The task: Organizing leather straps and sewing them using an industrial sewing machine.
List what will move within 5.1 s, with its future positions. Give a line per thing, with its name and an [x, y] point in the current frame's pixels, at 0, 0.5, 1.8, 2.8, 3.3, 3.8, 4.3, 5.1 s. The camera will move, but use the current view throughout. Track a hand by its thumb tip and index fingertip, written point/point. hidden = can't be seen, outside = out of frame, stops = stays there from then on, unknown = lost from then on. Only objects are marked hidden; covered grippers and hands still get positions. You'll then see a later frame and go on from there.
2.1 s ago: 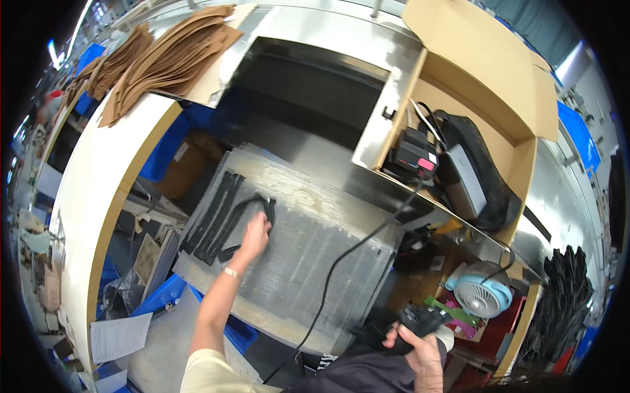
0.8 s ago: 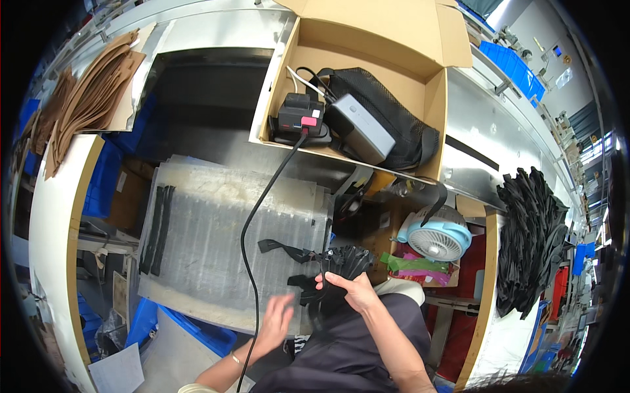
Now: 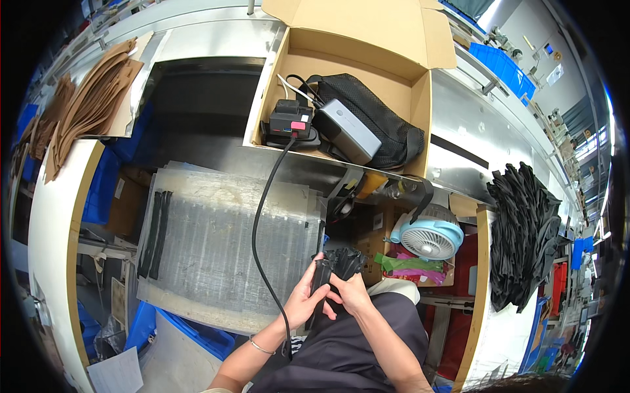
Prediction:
large bundle of black zipper strips: [338, 269] [343, 275] [365, 312] [491, 368] [486, 387] outside outside outside
small bunch of black zipper strips: [155, 235] [155, 235] [157, 259] [493, 367] [491, 378] [540, 388] outside hidden
left hand: [330, 289]/[318, 255] [303, 312]/[296, 281] [153, 266]/[149, 252] [469, 376]/[474, 364] [473, 386]/[473, 378] [530, 380]/[533, 370] outside outside
right hand: [329, 269]/[325, 266] [345, 270]/[342, 264] [360, 323]/[359, 308] [486, 360]/[490, 351] [483, 383]/[486, 377] outside outside outside

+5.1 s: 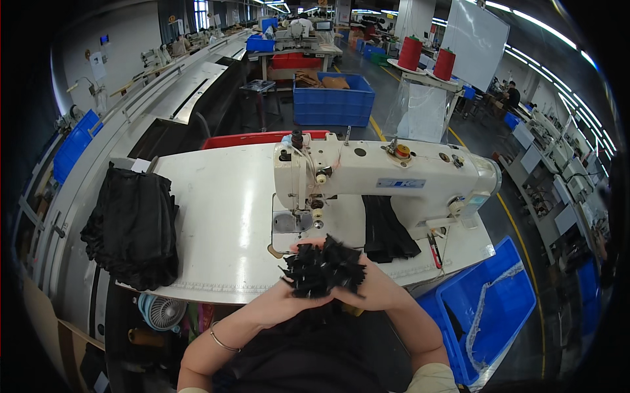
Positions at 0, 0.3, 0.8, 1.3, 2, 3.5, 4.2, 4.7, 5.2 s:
large bundle of black zipper strips: [325, 270] [316, 251] [320, 265] [393, 252] [390, 228] stops
blue plastic bin with white cloth strap: [479, 312] [479, 312] [479, 312] [479, 312] [479, 312] [471, 306] [464, 337] stops
left hand: [328, 296]/[336, 276] [331, 267]/[338, 253] [340, 274]/[353, 265] [378, 203]/[384, 203] [358, 179]/[353, 174] [381, 331]/[380, 319] [378, 333]/[377, 334] [344, 342]/[347, 320] [318, 342]/[318, 325]
right hand: [319, 291]/[308, 260] [332, 268]/[339, 241] [330, 339]/[313, 308] [414, 285]/[393, 269] [451, 326]/[466, 317] [450, 381]/[448, 376] [374, 391]/[375, 388] [365, 335]/[359, 315] [329, 340]/[326, 311]

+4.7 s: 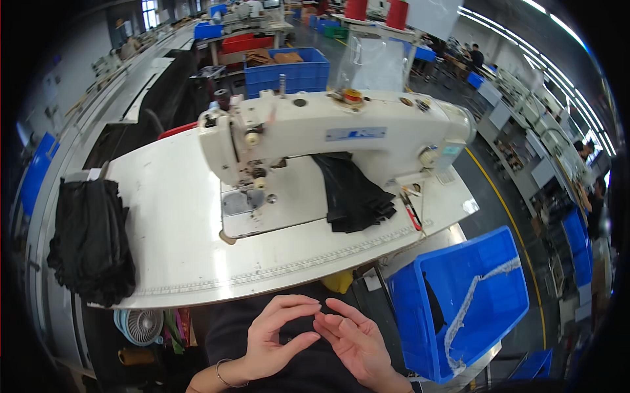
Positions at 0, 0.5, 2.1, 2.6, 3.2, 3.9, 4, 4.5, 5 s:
left hand: [318, 335]/[316, 308] [286, 340]/[280, 320] [273, 331]/[271, 336] [285, 367]/[299, 361] [296, 375]/[304, 363] [291, 357]/[294, 348] [291, 355]/[295, 346] [290, 340]/[295, 336] [297, 345]/[302, 340]
right hand: [344, 321]/[333, 298] [297, 336]/[290, 300] [288, 356]/[282, 323] [311, 377]/[309, 342] [316, 377]/[319, 342] [300, 363]/[301, 328] [302, 362]/[302, 328] [408, 375]/[402, 369] [421, 369]/[421, 361]

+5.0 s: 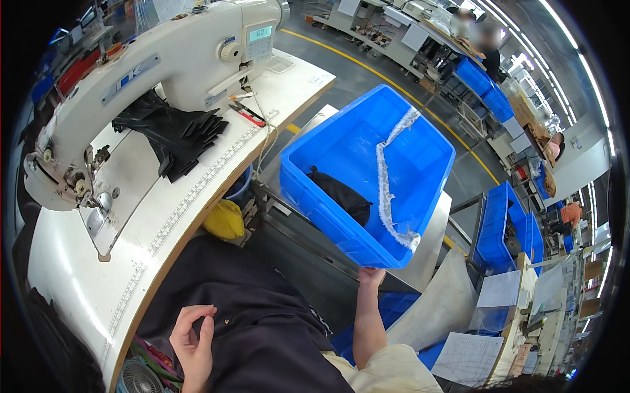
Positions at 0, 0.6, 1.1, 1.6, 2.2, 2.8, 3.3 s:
left hand: [213, 319]/[212, 311] [217, 321]/[217, 313] [218, 323]/[219, 313] [221, 323]/[221, 313] [222, 323]/[223, 314] [225, 323]/[226, 314] [226, 323]/[228, 314]

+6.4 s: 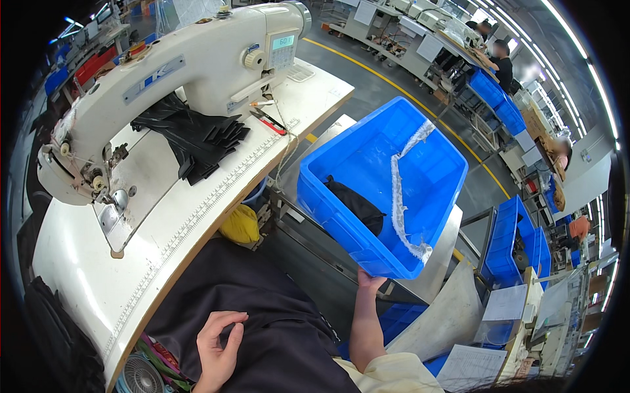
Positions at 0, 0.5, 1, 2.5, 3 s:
left hand: [242, 326]/[244, 317] [239, 325]/[242, 317] [236, 328]/[221, 305] [144, 339]/[129, 319] [133, 335]/[109, 322]
right hand: [391, 262]/[382, 251] [390, 264]/[377, 250] [267, 305]/[248, 288] [142, 331]/[143, 298] [127, 323]/[133, 286]

